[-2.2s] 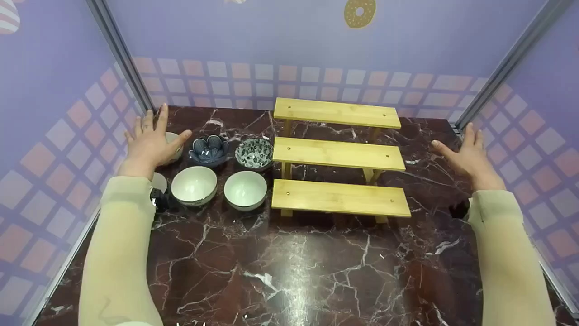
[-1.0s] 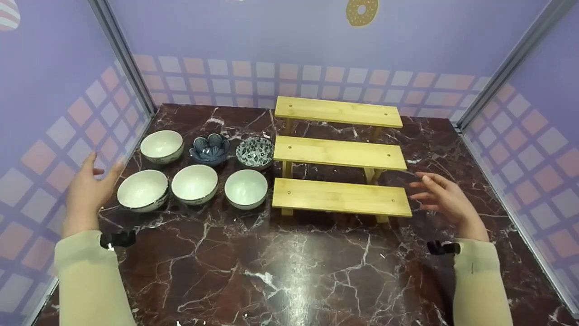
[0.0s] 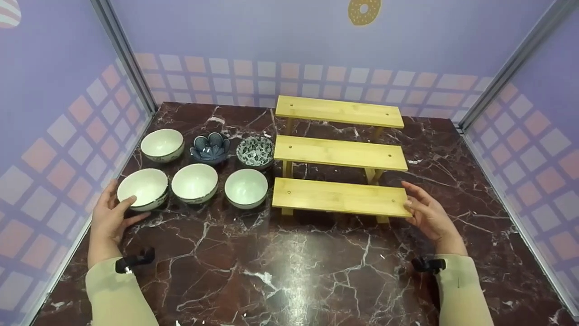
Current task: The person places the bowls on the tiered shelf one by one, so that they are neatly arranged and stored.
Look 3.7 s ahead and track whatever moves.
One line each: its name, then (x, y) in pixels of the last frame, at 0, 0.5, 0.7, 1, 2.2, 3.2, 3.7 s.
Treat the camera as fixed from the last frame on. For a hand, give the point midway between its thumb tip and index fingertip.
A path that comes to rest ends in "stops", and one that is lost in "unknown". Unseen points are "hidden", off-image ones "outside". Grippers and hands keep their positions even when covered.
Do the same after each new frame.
white bowl with dark rim: (143, 190) (143, 189) (143, 189) (143, 189) (147, 177) (235, 123) (298, 107)
left hand: (125, 183) (125, 187) (125, 187) (125, 188) (126, 174) (212, 118) (277, 98)

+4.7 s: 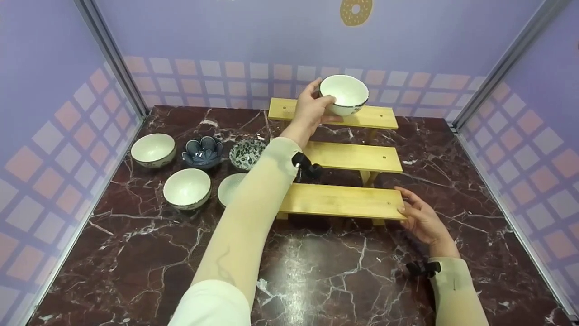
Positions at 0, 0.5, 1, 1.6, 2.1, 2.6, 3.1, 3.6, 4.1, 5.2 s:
white bowl with dark rim: (344, 94) (354, 98) (360, 100) stops
left hand: (325, 87) (337, 90) (342, 90) (342, 89) (333, 91) (316, 93) (288, 102) (248, 126) (204, 145) (166, 183)

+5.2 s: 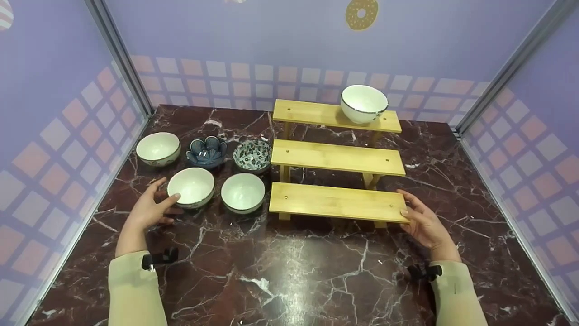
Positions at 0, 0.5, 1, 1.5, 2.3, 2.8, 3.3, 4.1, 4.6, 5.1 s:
white bowl with floral pattern: (191, 188) (192, 187) (192, 188) (190, 187) (198, 170) (224, 147) (254, 122) (297, 98) (313, 98) (314, 97)
left hand: (170, 181) (174, 182) (173, 182) (171, 182) (177, 165) (203, 141) (234, 115) (278, 91) (295, 90) (296, 89)

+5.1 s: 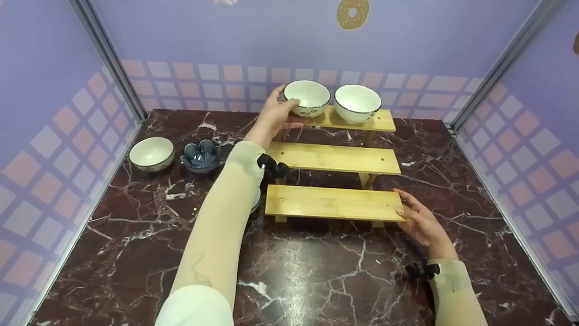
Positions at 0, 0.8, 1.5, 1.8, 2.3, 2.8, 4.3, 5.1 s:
pale green bowl: (255, 199) (255, 199) (255, 199) (255, 199) (255, 199) (255, 199) (237, 197) (232, 194)
left hand: (289, 90) (288, 91) (265, 100) (248, 110) (223, 134) (210, 164) (221, 188) (216, 185)

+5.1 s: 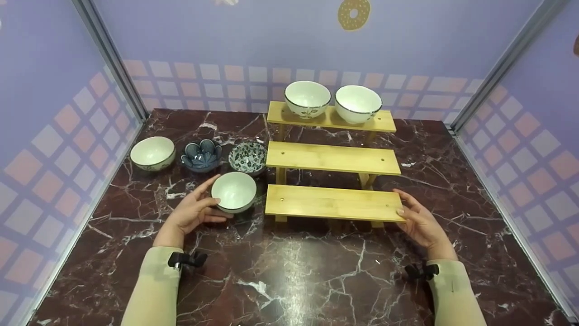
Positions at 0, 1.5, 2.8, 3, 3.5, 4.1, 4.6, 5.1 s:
pale green bowl: (233, 193) (288, 150) (347, 146) (354, 145) (360, 147) stops
left hand: (217, 184) (268, 140) (328, 135) (335, 135) (341, 137) (342, 136) (339, 139) (328, 143)

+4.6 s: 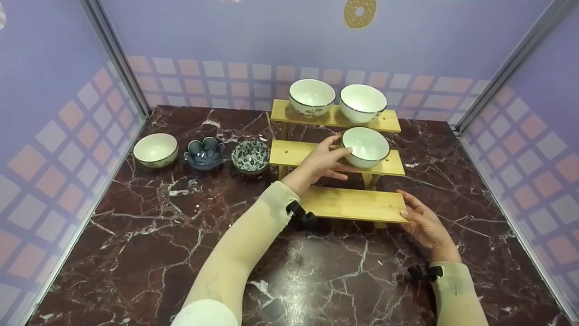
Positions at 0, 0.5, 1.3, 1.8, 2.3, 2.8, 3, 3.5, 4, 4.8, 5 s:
left hand: (343, 139) (332, 142) (299, 148) (264, 149) (213, 147) (169, 153) (155, 155) (141, 156) stops

